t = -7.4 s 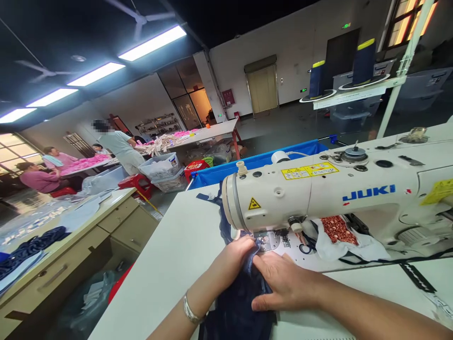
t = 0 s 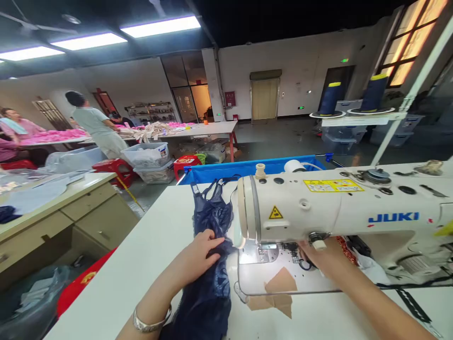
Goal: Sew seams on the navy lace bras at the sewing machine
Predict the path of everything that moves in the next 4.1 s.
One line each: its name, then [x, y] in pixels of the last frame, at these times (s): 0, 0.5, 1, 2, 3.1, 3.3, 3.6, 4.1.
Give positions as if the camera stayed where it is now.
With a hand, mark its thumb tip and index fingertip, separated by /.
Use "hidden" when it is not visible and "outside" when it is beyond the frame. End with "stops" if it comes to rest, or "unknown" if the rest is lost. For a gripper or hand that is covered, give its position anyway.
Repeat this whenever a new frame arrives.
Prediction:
navy lace bra: [209, 264] [208, 285] [205, 288] [198, 291] [177, 310] [176, 309] [178, 306] [180, 311]
small black-handled scissors: [302, 260] [302, 252] [260, 273] [250, 272] [217, 299] [207, 287] [206, 284] [213, 278]
left hand: [217, 251]/[226, 240] [231, 263]/[234, 258] [226, 269]/[227, 263] [217, 239]/[216, 244] [173, 274]/[173, 265] [171, 275]/[172, 265] stops
right hand: [295, 236]/[293, 233] [303, 246]/[303, 254] [264, 281]/[269, 285] [256, 276]/[260, 282] [219, 303]/[230, 313] [212, 291]/[221, 295] [206, 287]/[215, 284] [212, 280]/[222, 287]

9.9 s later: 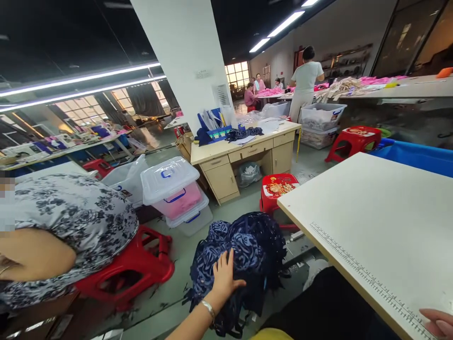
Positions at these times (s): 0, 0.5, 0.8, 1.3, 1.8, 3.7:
navy lace bra: [216, 253] [214, 237] [198, 199] [432, 286] outside outside
left hand: [238, 275]/[234, 253] [200, 237]/[204, 227] [183, 195]/[186, 197] [399, 205]/[431, 225] [442, 211]/[443, 203] outside

